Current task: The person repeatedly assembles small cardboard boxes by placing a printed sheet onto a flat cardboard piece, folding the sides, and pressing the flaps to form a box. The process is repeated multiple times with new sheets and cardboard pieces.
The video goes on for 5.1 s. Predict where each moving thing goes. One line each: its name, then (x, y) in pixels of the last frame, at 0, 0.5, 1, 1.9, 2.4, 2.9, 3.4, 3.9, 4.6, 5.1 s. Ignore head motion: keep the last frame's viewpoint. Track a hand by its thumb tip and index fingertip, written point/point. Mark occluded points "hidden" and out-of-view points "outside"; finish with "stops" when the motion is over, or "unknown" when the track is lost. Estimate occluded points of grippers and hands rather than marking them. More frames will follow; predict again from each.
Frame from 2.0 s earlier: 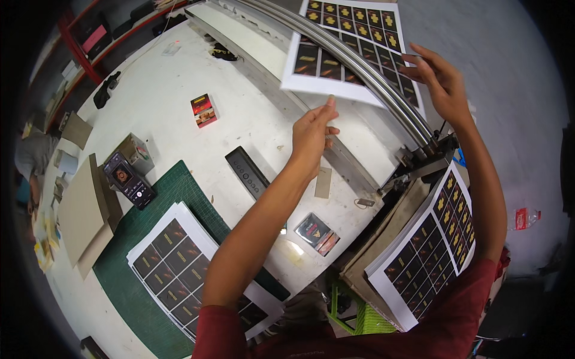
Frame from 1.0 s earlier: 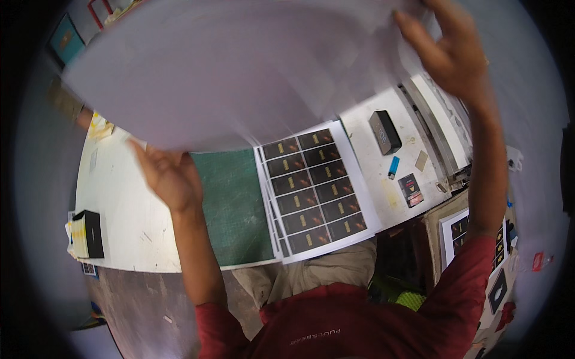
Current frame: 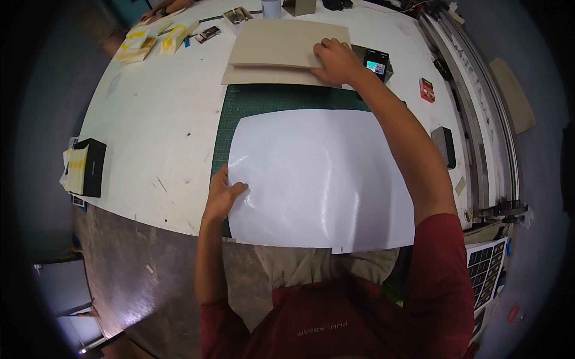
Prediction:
printed sheet with black and yellow labels: (323, 178) (327, 177) (319, 177) (319, 177) (319, 177) (319, 177) (319, 177) (371, 188) (373, 184) (391, 182)
beige cardboard piece: (287, 45) (303, 38) (401, 153) (378, 173) (377, 172) (373, 178) (369, 178) (369, 178) hidden hidden
left hand: (244, 186)/(243, 165) (246, 185)/(244, 164) (278, 185)/(264, 163) (341, 223)/(331, 192) (341, 223)/(340, 196) (342, 222)/(339, 196) (270, 235)/(230, 234) (366, 193)/(341, 135) (407, 155)/(392, 112) (398, 255)/(403, 217)
right hand: (318, 71)/(318, 53) (354, 61)/(361, 53) (442, 129)/(447, 113) (412, 145)/(417, 131) (410, 147)/(416, 133) (407, 162)/(416, 148) (385, 199)/(388, 187) (408, 198)/(406, 181) (392, 240)/(394, 224) (429, 253)/(436, 241)

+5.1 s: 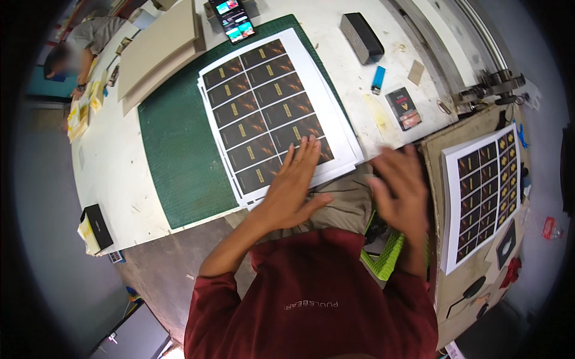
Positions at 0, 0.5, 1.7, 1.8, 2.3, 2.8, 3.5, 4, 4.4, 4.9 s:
printed sheet with black and yellow labels: (487, 193) (487, 193) (487, 193) (487, 193) (487, 193) (488, 188) (490, 185) (492, 180) (494, 178) (502, 204)
left hand: (328, 194)/(318, 145) (243, 177)/(226, 156) (349, 156)/(336, 99) (346, 162)/(338, 110) (303, 244)/(292, 228) (297, 224)/(291, 208) (284, 162)/(267, 120) (230, 25)/(213, 7) (240, 5)/outside outside
right hand: (381, 179)/(383, 162) (374, 176)/(378, 164) (334, 165)/(328, 153) (333, 165)/(328, 150) (467, 184)/(481, 170) (463, 217)/(479, 204) (471, 225)/(468, 229) (462, 225)/(475, 209) (459, 221)/(473, 208) (493, 247)/(497, 245)

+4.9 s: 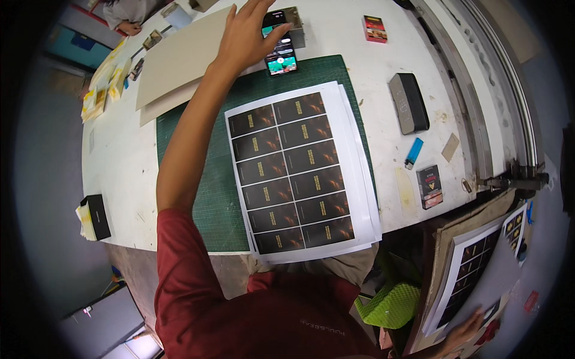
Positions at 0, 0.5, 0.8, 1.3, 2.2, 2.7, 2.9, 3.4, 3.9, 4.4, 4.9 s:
printed sheet with black and yellow labels: (494, 274) (528, 270) (549, 264) hidden (514, 67) (451, 49) (374, 25) (155, 180) (255, 198) (258, 194) (257, 187)
left hand: (289, 28)/outside (313, 175)/(318, 134) (307, 170)/(310, 133) (316, 184)/(328, 144) (494, 76)/(483, 79) (420, 38)/(406, 40) (281, 7)/(221, 21) (123, 239)/(109, 197) (184, 227)/(183, 207) (182, 223)/(180, 199) (184, 213)/(184, 190)

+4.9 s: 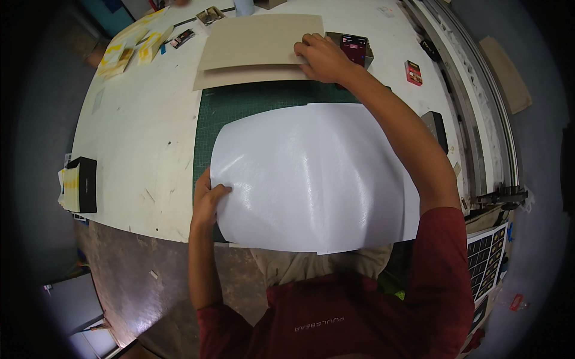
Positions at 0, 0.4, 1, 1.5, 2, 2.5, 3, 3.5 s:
beige cardboard piece: (261, 42) (308, 34) (400, 172) (380, 161) (373, 178) (370, 179) stops
left hand: (226, 191)/(228, 167) (232, 186)/(232, 168) (341, 224)/(344, 196) (338, 202)/(325, 166) (332, 233)/(332, 194) (332, 232)/(330, 196) stops
right hand: (304, 66)/(301, 52) (377, 42)/(376, 27) (453, 131)/(454, 124) (422, 178)/(425, 162) (418, 194)/(422, 179) (417, 193)/(422, 177) (414, 189)/(419, 174) (412, 189)/(415, 175)

